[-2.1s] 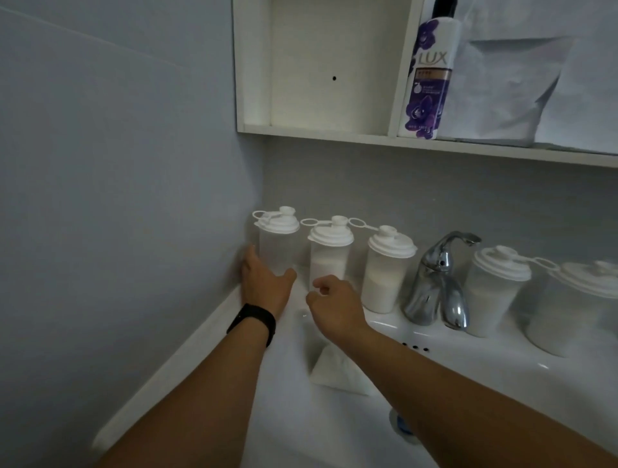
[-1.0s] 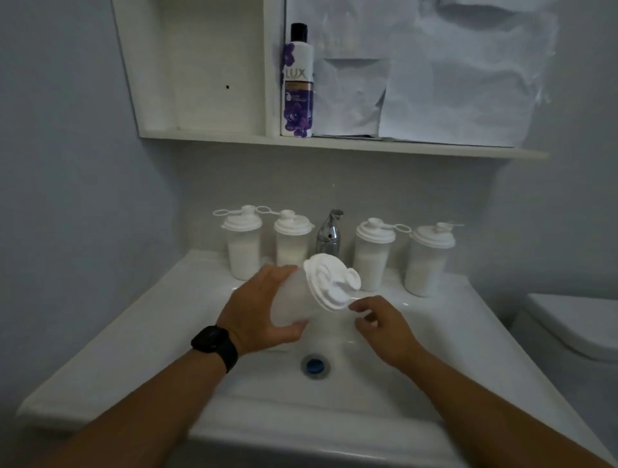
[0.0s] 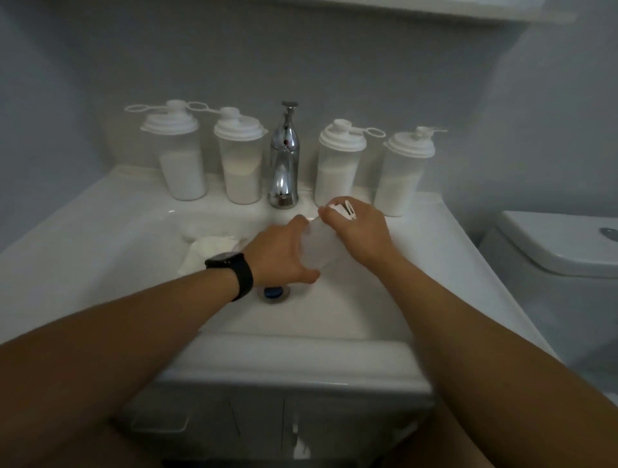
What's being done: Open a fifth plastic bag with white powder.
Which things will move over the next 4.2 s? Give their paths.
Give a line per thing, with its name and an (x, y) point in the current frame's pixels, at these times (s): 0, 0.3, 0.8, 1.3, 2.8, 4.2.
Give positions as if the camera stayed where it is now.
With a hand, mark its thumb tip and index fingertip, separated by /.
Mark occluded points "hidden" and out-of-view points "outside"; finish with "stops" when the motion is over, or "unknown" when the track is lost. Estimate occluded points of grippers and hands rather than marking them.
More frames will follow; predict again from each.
clear plastic cup: (317, 244) (314, 244) (314, 246) (316, 237) (306, 267) (306, 267)
white cup lid with loop: (343, 210) (335, 208) (332, 213) (348, 200) (426, 234) (426, 234)
zip bag of white powder: (208, 251) (208, 251) (208, 251) (208, 251) (208, 251) (231, 277)
left hand: (322, 275)/(312, 232) (313, 279)/(312, 241) (323, 275)/(311, 231) (322, 271)/(313, 231) (252, 234)/(262, 220) (249, 238)/(231, 266)
right hand: (321, 209)/(323, 214) (320, 207)/(333, 225) (309, 206)/(314, 216) (328, 189)/(335, 209) (351, 244)/(367, 228) (289, 302)/(293, 316)

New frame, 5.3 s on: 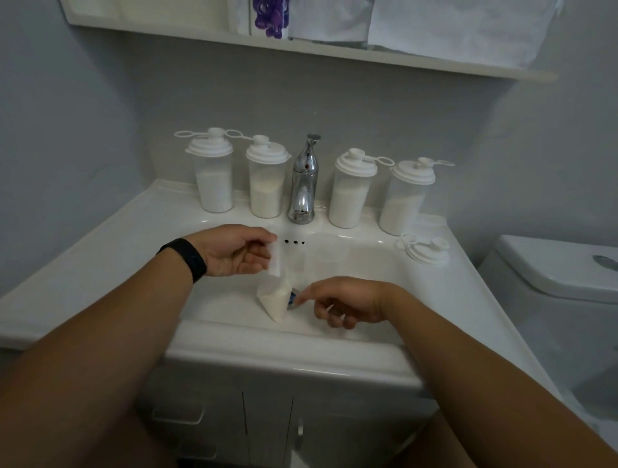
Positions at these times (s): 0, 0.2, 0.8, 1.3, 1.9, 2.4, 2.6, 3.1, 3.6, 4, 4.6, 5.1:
zip bag of white powder: (275, 285) (277, 285) (283, 287) (280, 292) (284, 292) (291, 291) (301, 292) (328, 262) (321, 234) (324, 252) (307, 182) (300, 162)
left hand: (277, 241)/(271, 250) (291, 243)/(279, 256) (290, 243)/(278, 255) (295, 248)/(281, 257) (293, 263)/(279, 265) (260, 275)/(263, 278) (261, 311)/(280, 293) (311, 328)/(333, 290) (308, 288)/(310, 281) (302, 302)/(310, 288) (317, 242)/(321, 234) (316, 215)/(323, 204)
right hand: (302, 295)/(299, 308) (292, 259)/(294, 281) (289, 264)/(294, 275) (287, 276)/(291, 281) (294, 258)/(286, 264) (310, 256)/(317, 264) (312, 255)/(318, 266) (346, 214)/(345, 221) (364, 206)/(360, 195) (345, 217)/(346, 219) (374, 192)/(351, 205) (331, 204)/(312, 207)

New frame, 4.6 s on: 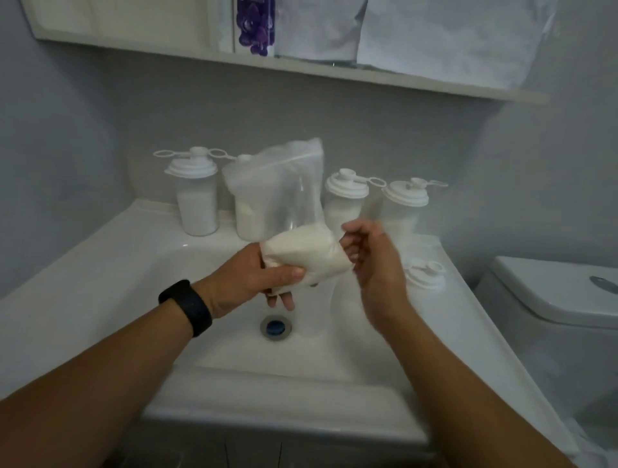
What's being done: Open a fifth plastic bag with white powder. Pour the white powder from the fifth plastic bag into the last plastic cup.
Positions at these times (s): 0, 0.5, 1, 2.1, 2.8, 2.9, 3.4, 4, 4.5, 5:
clear plastic cup: (312, 307) (312, 307) (312, 307) (318, 294) (290, 289) (291, 290) (294, 287) stops
zip bag of white powder: (292, 217) (291, 204) (327, 223) (370, 225) (349, 251) (348, 252) (349, 250) (351, 249) stops
left hand: (306, 273)/(311, 262) (304, 245)/(312, 231) (274, 219)/(271, 204) (332, 309)/(331, 267) (308, 300)/(315, 256) stops
right hand: (367, 219)/(342, 231) (321, 233)/(301, 233) (373, 222)/(345, 227) (405, 215)/(388, 219) (375, 232)/(369, 232) (375, 233)/(368, 232) (374, 228)/(371, 229) (378, 229)/(372, 230) (377, 226)/(375, 226) (378, 225)/(376, 224)

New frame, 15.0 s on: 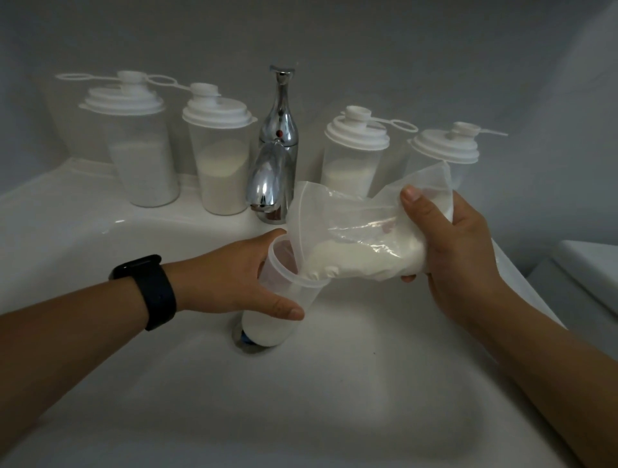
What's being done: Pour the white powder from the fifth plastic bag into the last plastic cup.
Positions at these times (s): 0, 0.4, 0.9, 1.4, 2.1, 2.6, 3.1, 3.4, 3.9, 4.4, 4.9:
right hand: (407, 186)/(396, 195) (413, 187)/(398, 191) (412, 187)/(397, 191) (415, 185)/(401, 189) (419, 181)/(404, 186) (419, 182)/(406, 187) (414, 178)/(406, 187) (415, 180)/(406, 186) (412, 186)/(401, 190) (407, 180)/(405, 188) (412, 180)/(406, 188)

